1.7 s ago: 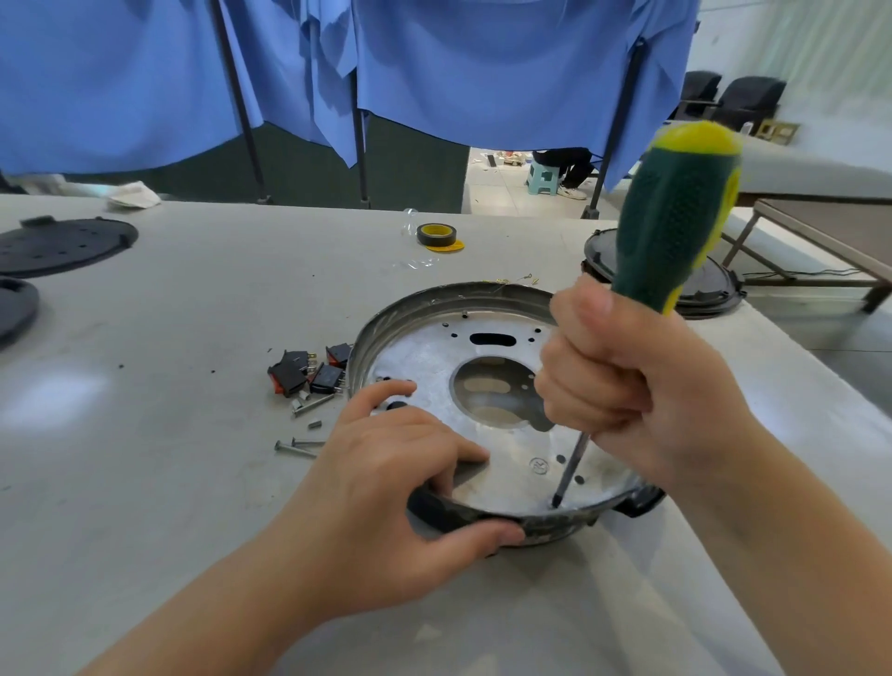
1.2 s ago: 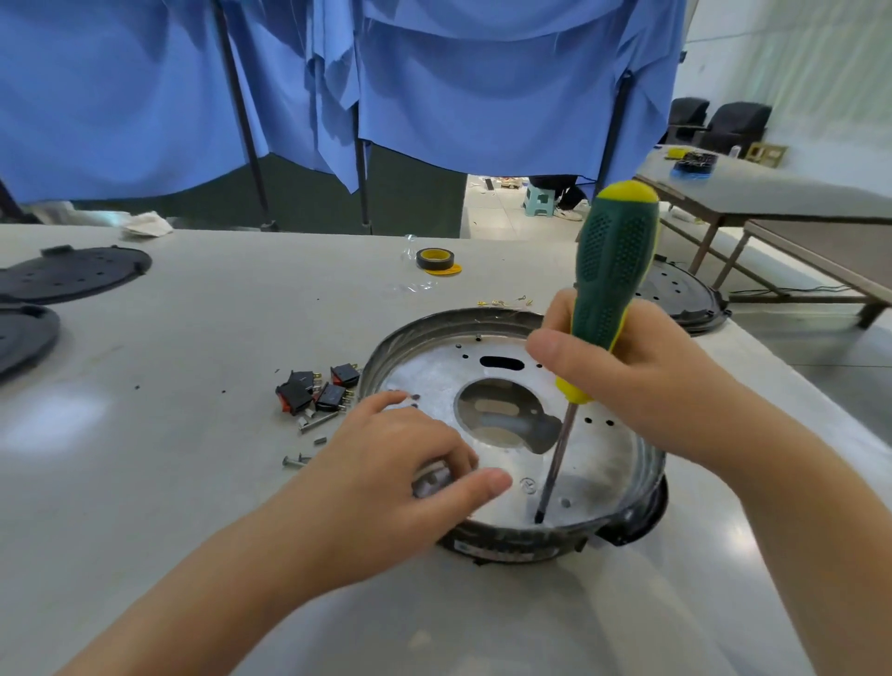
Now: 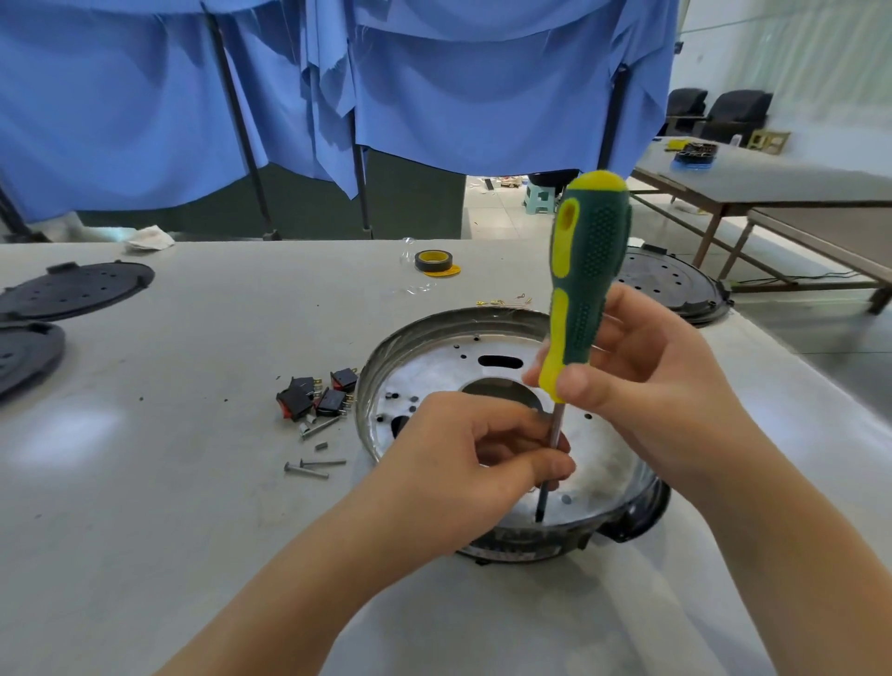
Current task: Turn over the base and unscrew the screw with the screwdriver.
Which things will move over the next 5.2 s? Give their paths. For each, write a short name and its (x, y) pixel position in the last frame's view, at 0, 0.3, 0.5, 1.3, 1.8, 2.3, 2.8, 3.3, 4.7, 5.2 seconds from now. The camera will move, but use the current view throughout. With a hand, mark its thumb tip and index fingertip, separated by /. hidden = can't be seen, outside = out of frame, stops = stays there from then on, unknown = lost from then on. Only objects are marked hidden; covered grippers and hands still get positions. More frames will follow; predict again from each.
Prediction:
left hand: (563, 463)/(571, 458) (587, 469)/(548, 459) (576, 459)/(564, 452) (558, 461)/(566, 447) (581, 474)/(564, 449) (582, 479)/(574, 440) (561, 467)/(568, 450) (580, 471)/(573, 453) (578, 476)/(562, 464) (580, 481)/(572, 469)
right hand: (568, 384)/(548, 321) (557, 368)/(522, 330) (571, 352)/(536, 316) (571, 354)/(532, 321) (572, 371)/(549, 337) (561, 389)/(534, 319) (567, 352)/(530, 330) (589, 348)/(527, 338) (584, 355)/(530, 332) (578, 397)/(554, 337)

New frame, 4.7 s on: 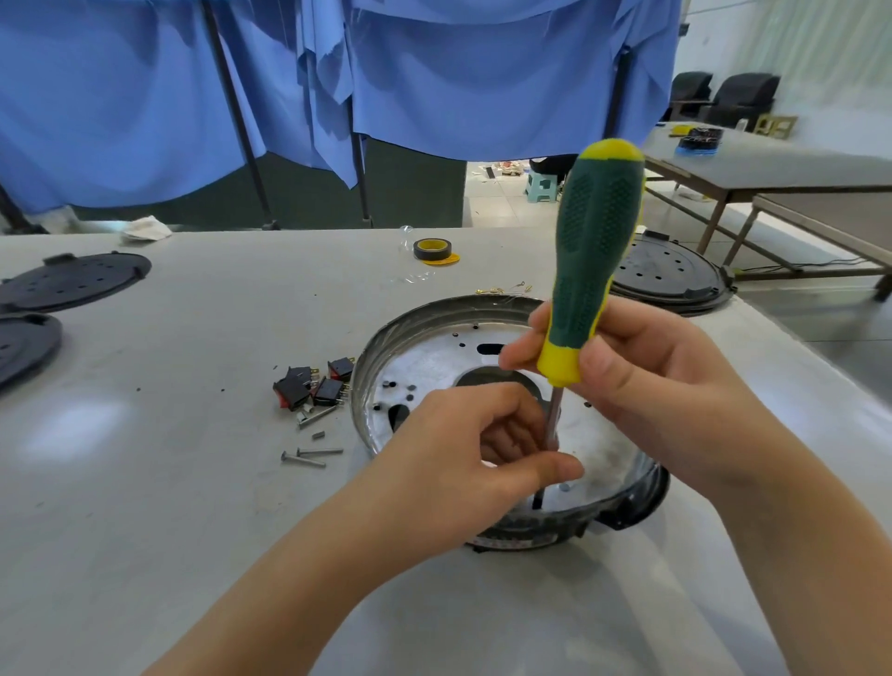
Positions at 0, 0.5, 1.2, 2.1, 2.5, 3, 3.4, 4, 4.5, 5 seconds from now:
green and yellow screwdriver: (571, 321) (584, 318) (568, 319) (560, 318) (563, 314) (567, 313) (578, 315) (630, 286) (612, 296) (621, 289)
left hand: (576, 462)/(560, 450) (578, 466)/(570, 455) (579, 472)/(546, 459) (553, 447)/(570, 428) (596, 453)/(554, 431) (557, 450)/(577, 430) (575, 426)/(568, 427) (550, 474)/(561, 468) (561, 482)/(559, 489) (446, 379)/(452, 366)
right hand: (581, 338)/(527, 316) (574, 380)/(551, 321) (575, 368)/(560, 313) (573, 342)/(522, 304) (568, 332)/(540, 292) (581, 326)/(542, 284) (573, 336)/(551, 273) (623, 287)/(611, 250) (595, 299)/(598, 255) (609, 291)/(601, 260)

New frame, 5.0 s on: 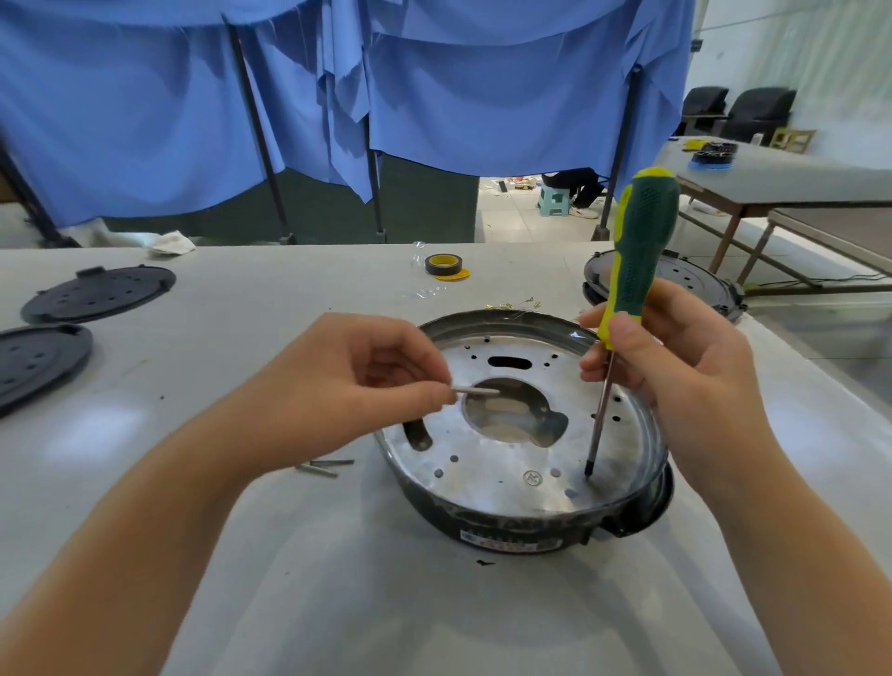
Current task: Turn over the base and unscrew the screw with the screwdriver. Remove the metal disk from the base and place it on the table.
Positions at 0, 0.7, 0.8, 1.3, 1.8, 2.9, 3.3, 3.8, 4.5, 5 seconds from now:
green and yellow screwdriver: (623, 312) (635, 357) (644, 356) (661, 374) (652, 317) (618, 394) (613, 431) (609, 439) (594, 433) (590, 445)
perforated metal disk: (513, 418) (513, 418) (513, 418) (515, 414) (435, 329) (367, 314) (358, 322) stops
black plastic ring base: (517, 450) (517, 450) (517, 450) (517, 450) (517, 450) (507, 443) (506, 444) (500, 416) (496, 400) (494, 399)
long silver screw: (475, 390) (327, 442) stops
left hand: (452, 396)/(458, 384) (332, 414)/(331, 420) (336, 411)/(337, 418) (394, 436)/(393, 400) (324, 348)/(329, 349) (345, 320)/(329, 301) (523, 560)/(505, 510) (482, 467)/(461, 439) (497, 495)/(533, 482) (501, 493)/(533, 495)
right hand: (611, 314)/(603, 284) (566, 383)/(585, 372) (587, 379)/(612, 368) (649, 405)/(666, 419) (597, 306)/(657, 345) (568, 393)/(587, 410) (562, 447)/(593, 455) (578, 457)/(567, 462) (563, 447)/(543, 452) (561, 461)/(537, 459)

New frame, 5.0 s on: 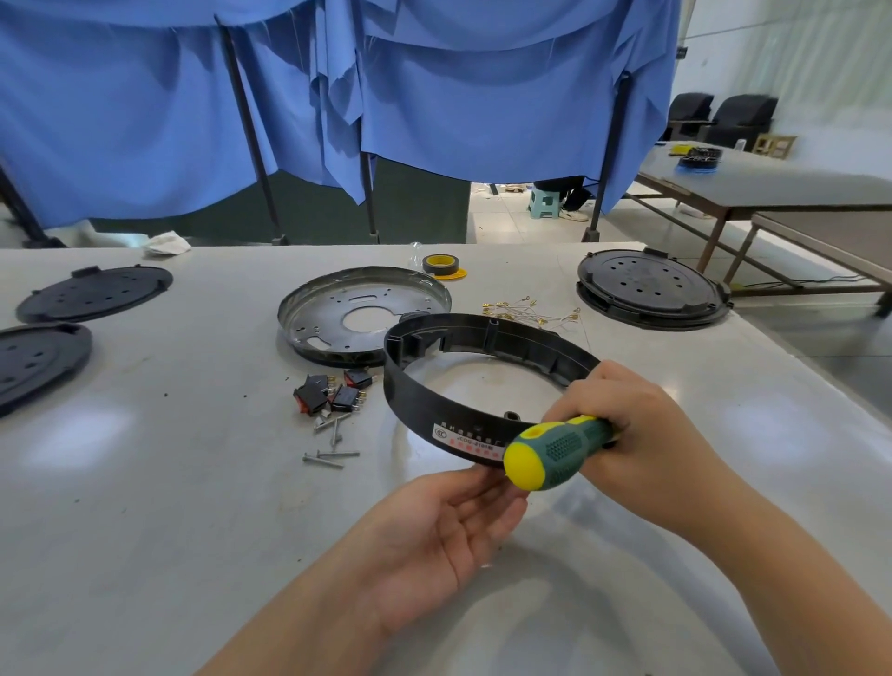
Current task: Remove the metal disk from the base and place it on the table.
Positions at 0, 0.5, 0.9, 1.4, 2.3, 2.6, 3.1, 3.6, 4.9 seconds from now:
green and yellow screwdriver: (588, 432) (585, 441) (591, 428) (582, 435) (600, 412) (611, 398) (608, 401) (590, 429) (663, 361)
black plastic ring base: (498, 389) (499, 387) (506, 368) (499, 380) (507, 361) (509, 351) (505, 355) (508, 385) (502, 422)
left hand: (505, 479)/(535, 480) (498, 479)/(527, 478) (491, 462)/(515, 456) (495, 466)/(529, 455) (501, 456)/(523, 426) (509, 444)/(518, 403) (513, 439)/(515, 431) (395, 398)/(402, 403) (400, 373)/(394, 337)
right hand: (561, 448)/(539, 446) (554, 445)/(539, 445) (566, 433)/(543, 429) (570, 442)/(537, 435) (570, 422)/(549, 417) (563, 405)/(559, 414) (566, 411)/(560, 416) (571, 442)/(547, 438) (641, 333)/(634, 349)

